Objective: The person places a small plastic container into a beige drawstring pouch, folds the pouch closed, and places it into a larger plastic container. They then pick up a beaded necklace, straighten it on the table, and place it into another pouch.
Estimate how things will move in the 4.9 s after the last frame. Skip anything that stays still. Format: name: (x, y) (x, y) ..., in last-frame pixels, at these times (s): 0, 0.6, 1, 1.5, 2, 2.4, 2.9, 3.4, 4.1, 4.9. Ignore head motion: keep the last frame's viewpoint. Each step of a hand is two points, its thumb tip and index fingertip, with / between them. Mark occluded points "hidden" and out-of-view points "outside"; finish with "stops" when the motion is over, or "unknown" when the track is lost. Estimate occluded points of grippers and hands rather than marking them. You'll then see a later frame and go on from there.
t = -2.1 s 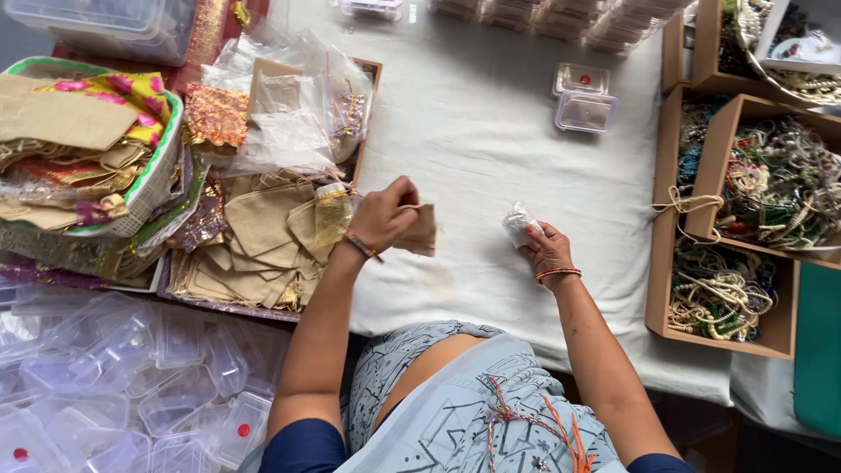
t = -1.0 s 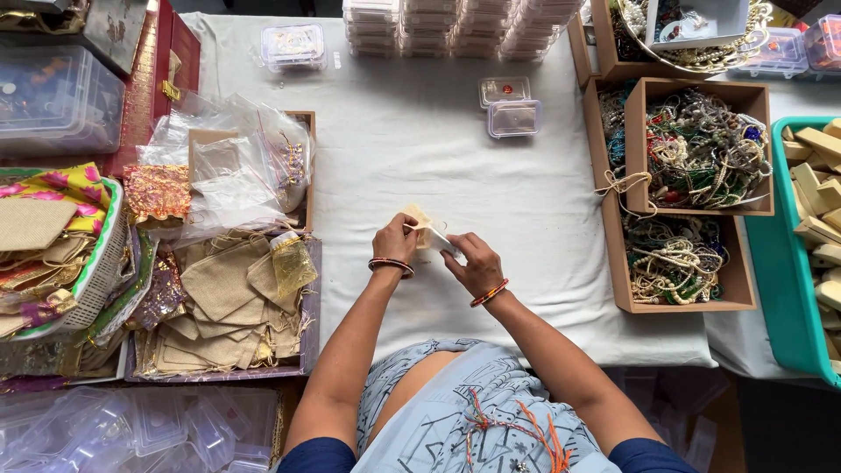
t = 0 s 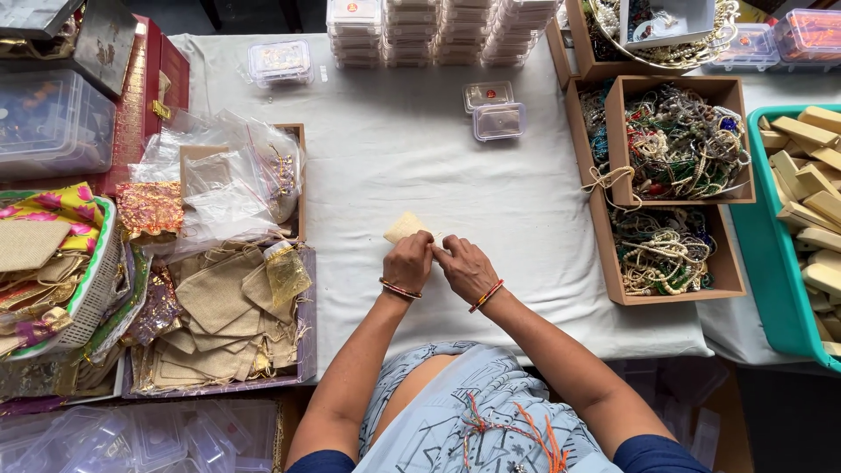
small beige drawstring pouch: (406, 230) (417, 215) (420, 216) (434, 205) (441, 198) (437, 211) (429, 213) (435, 208) (415, 214) (321, 233)
left hand: (429, 243)/(426, 239) (434, 241)/(434, 239) (442, 241)/(441, 236) (441, 239)/(442, 233) (434, 229)/(431, 223) (432, 237)/(428, 239) (433, 243)/(432, 235) (434, 242)/(437, 227) (428, 221)/(412, 209) (322, 227)/(314, 215)
right hand: (446, 261)/(432, 245) (442, 256)/(438, 238) (445, 250)/(450, 242) (464, 233)/(464, 231) (468, 231)/(471, 231) (461, 233)/(466, 235) (444, 253)/(453, 241) (454, 244)/(459, 237) (447, 244)/(448, 234) (467, 252)/(470, 242)

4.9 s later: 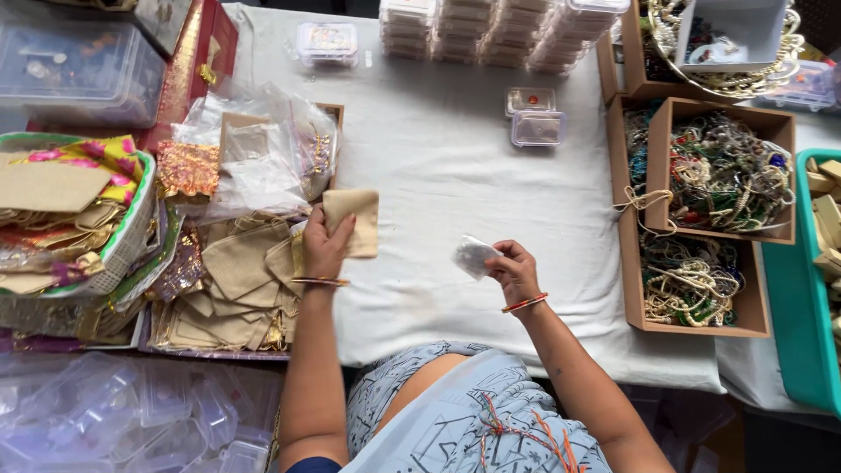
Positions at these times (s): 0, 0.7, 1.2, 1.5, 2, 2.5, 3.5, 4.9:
small beige drawstring pouch: (352, 222) (295, 281) stops
small clear plastic packet: (474, 256) (480, 262) (479, 267) (493, 274) (504, 261) (487, 248) (474, 248) hidden
larger beige drawstring pouch: (242, 261) (248, 258) (413, 201) (442, 232) (435, 230) (472, 215) (457, 214) (454, 208)
left hand: (353, 216)/(345, 204) (238, 256)/(219, 250) (407, 215)/(404, 218) (423, 252)/(421, 252) (458, 238)/(454, 223) (470, 231)/(474, 224) (461, 248)/(463, 240) (437, 246)/(440, 241)
right hand: (490, 258)/(494, 248) (490, 265)/(495, 255) (490, 268)/(494, 260) (507, 277)/(509, 268) (516, 268)/(520, 258) (482, 259)/(484, 247) (483, 247)/(488, 245) (454, 233)/(452, 222)

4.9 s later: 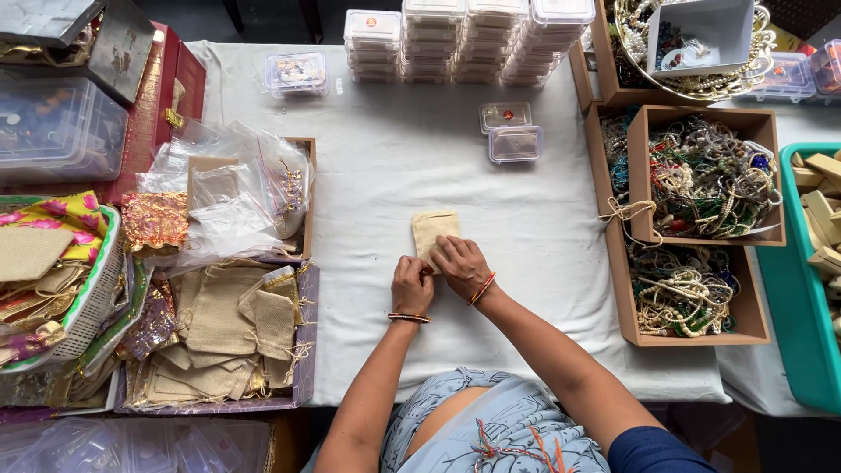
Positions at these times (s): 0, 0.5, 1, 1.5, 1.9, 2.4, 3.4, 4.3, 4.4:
larger beige drawstring pouch: (435, 236) (435, 240) (433, 244) (446, 262) (451, 263) (459, 255) (446, 242) (447, 251) (448, 252)
left hand: (422, 273)/(424, 268) (432, 269)/(417, 252) (443, 293)/(440, 247) (447, 250)/(444, 241) (451, 247)/(449, 239) (453, 250)/(452, 245) (447, 250)/(448, 250) (433, 290)/(436, 279) (444, 294)/(440, 271)
right hand: (438, 260)/(434, 248) (452, 270)/(448, 243) (447, 278)/(443, 245) (458, 246)/(458, 239) (459, 248)/(458, 236) (461, 257)/(457, 248) (443, 277)/(449, 242) (472, 277)/(466, 268) (476, 275)/(471, 269)

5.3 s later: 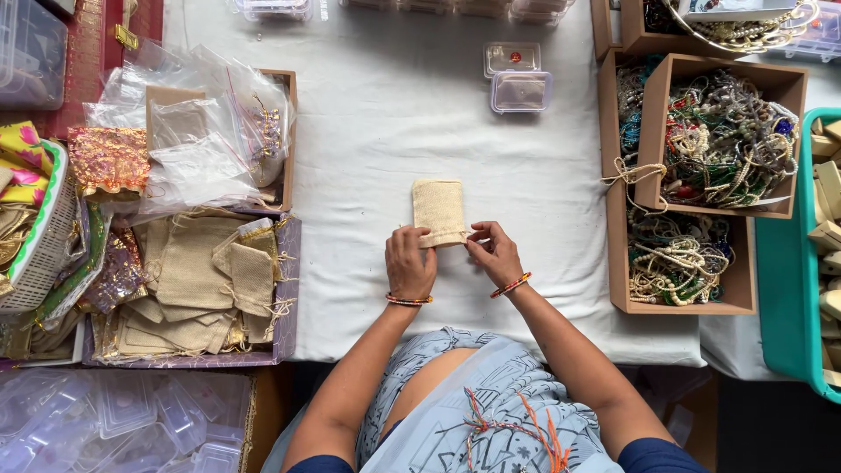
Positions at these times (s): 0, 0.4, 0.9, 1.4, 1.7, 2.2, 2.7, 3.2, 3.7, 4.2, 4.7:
left hand: (428, 248)/(416, 229) (456, 263)/(457, 236) (413, 249)/(415, 232) (441, 239)/(443, 236) (425, 249)/(432, 245) (438, 238)/(436, 236) (436, 235)/(426, 224) (443, 264)/(450, 238) (427, 235)/(425, 203) (425, 214)/(425, 195) (439, 219)/(426, 199)
right hand: (469, 241)/(473, 229) (469, 242)/(471, 239) (458, 237)/(455, 234) (459, 241)/(462, 243) (449, 253)/(446, 237) (455, 250)/(449, 245) (454, 258)/(442, 241) (448, 253)/(444, 248) (447, 237)/(434, 218) (445, 217)/(440, 202) (452, 214)/(452, 185)

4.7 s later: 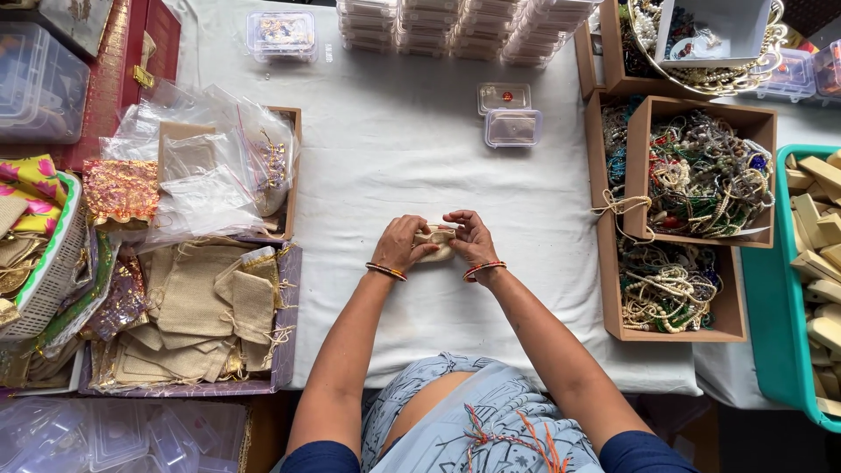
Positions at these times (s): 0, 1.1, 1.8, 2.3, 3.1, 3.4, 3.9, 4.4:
larger beige drawstring pouch: (438, 242) (442, 243) (458, 248) (449, 244) (450, 249) (447, 243) (466, 257) (464, 262)
left hand: (437, 247)/(425, 228) (448, 256)/(434, 242) (458, 240)/(439, 249) (447, 237)/(430, 239) (440, 250)/(457, 233) (452, 251)/(437, 221) (457, 277)/(462, 235) (467, 273)/(464, 239)
right hand: (449, 242)/(449, 214) (451, 241)/(455, 237) (454, 221)/(460, 213) (461, 233)/(462, 232) (455, 255)/(468, 224) (470, 258)/(462, 240) (482, 228)/(467, 224) (477, 232)/(462, 243)

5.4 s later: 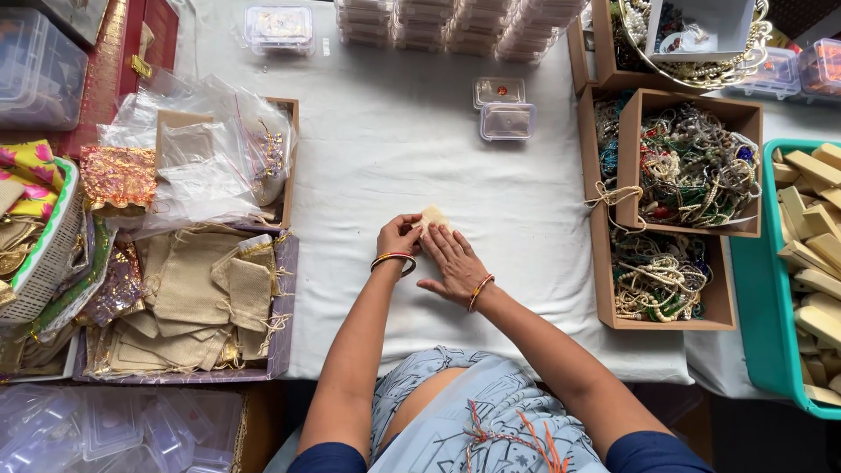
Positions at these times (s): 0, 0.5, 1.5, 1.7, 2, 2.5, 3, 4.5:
larger beige drawstring pouch: (432, 223) (427, 239) (427, 238) (437, 242) (460, 237) (457, 247) (466, 248) (441, 227)
clear lidded plastic container: hidden hidden hidden hidden (169, 442) (118, 414) (230, 313) (447, 220)
left hand: (421, 227)/(423, 216) (414, 231)/(418, 222) (421, 241)/(409, 248) (438, 258)/(441, 247) (417, 308)/(414, 303) (192, 422)/(144, 414) (230, 318)/(193, 306) (417, 219)/(413, 219)
right hand: (418, 282)/(427, 232) (414, 266)/(421, 222) (454, 225)/(470, 204) (456, 230)/(440, 242) (471, 233)/(465, 231) (471, 244)/(458, 235) (478, 247)/(470, 233) (455, 228)/(452, 224)

